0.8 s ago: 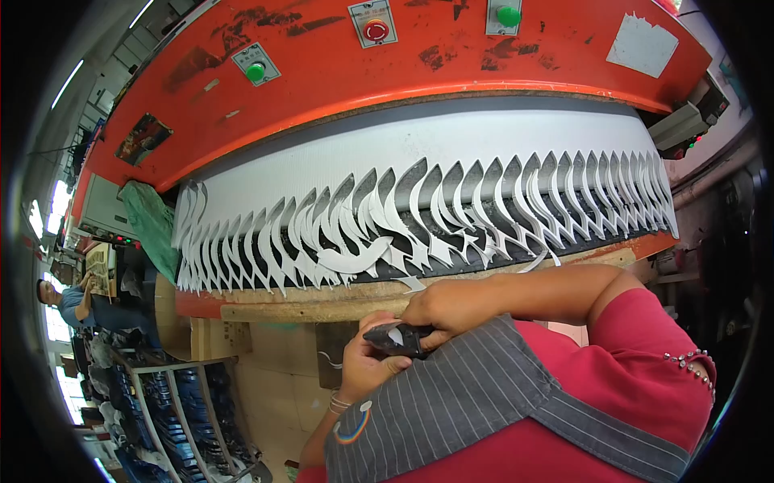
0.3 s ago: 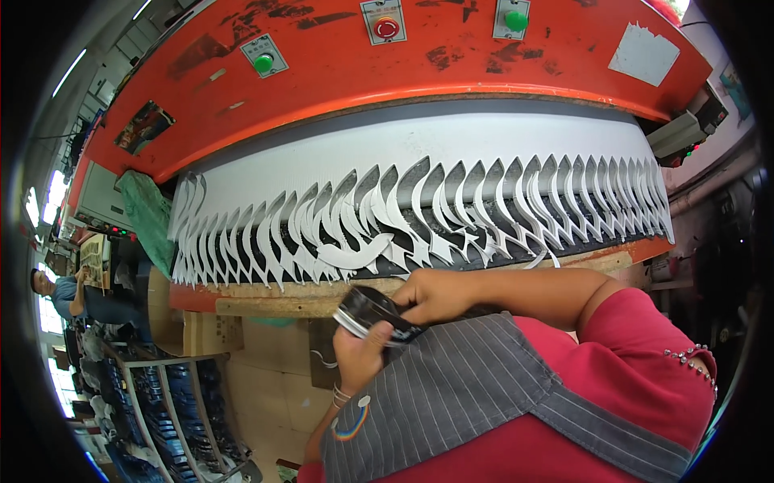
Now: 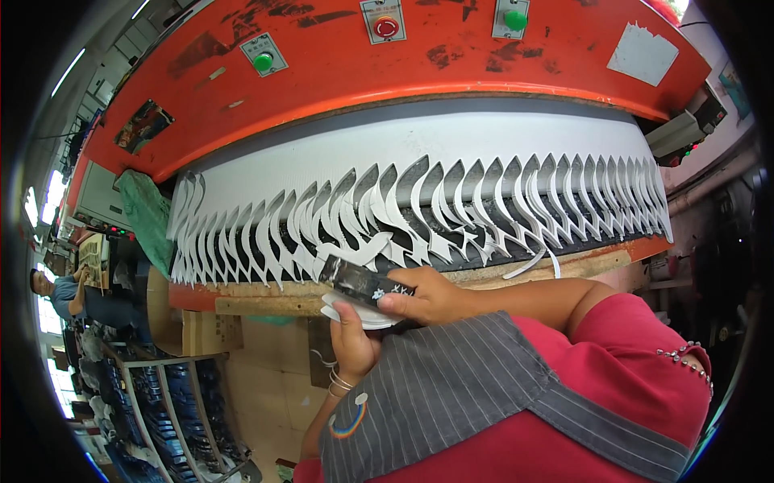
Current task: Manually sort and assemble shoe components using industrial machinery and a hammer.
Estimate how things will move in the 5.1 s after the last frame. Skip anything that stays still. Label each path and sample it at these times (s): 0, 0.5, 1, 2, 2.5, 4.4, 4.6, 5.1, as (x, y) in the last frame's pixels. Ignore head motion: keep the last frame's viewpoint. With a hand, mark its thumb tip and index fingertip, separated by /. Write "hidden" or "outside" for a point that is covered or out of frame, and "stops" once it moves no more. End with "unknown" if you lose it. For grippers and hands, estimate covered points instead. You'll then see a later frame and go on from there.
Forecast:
black curved cutting die: (365, 284) (357, 264) (362, 291) (447, 212) (368, 285) (287, 320) (273, 309) (253, 303)
stack of white curved cut pieces: (359, 315) (345, 298) (373, 346) (354, 255) (354, 255) hidden hidden hidden
white translucent wax slab: hidden hidden hidden outside outside (321, 250) (330, 257) (302, 263)
left hand: (343, 300)/(358, 281) (305, 296)/(331, 292) (306, 328)/(338, 351) (332, 242)/(282, 223) (340, 300)/(369, 299) (265, 335)/(281, 311) (265, 333)/(276, 310) (261, 320)/(252, 306)
right hand: (384, 311)/(387, 303) (369, 292)/(383, 285) (380, 318)/(389, 310) (465, 235)/(472, 241) outside (348, 246)/(346, 241) (366, 233)/(361, 225) (329, 251)/(323, 231)

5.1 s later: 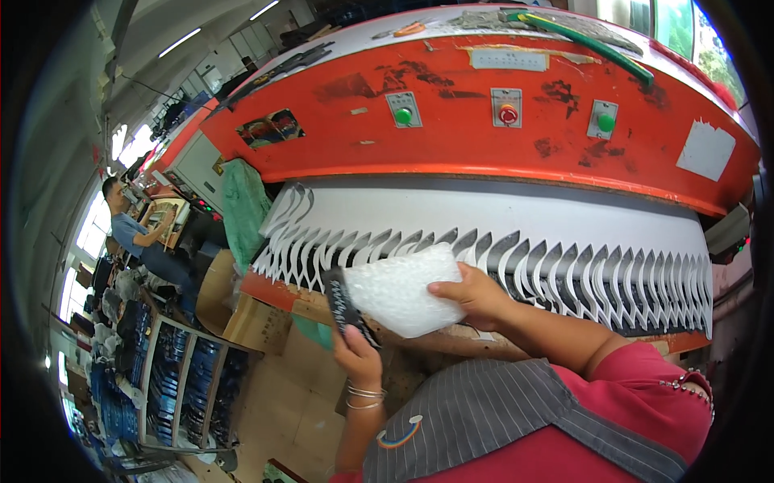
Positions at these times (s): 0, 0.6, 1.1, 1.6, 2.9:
black curved cutting die: (346, 310) (342, 314) (350, 317) (349, 309) (344, 288)
white translucent wax slab: (405, 290) (411, 279) (414, 267) (411, 286) (394, 288)
left hand: (350, 325)/(343, 313) (332, 326)/(345, 319) (336, 328)/(355, 326) (343, 325)/(345, 312) (327, 293)/(338, 293)
right hand: (433, 285)/(427, 270) (438, 264)/(432, 255) (446, 250)/(441, 246) (438, 275)/(438, 265) (401, 274)/(401, 258)

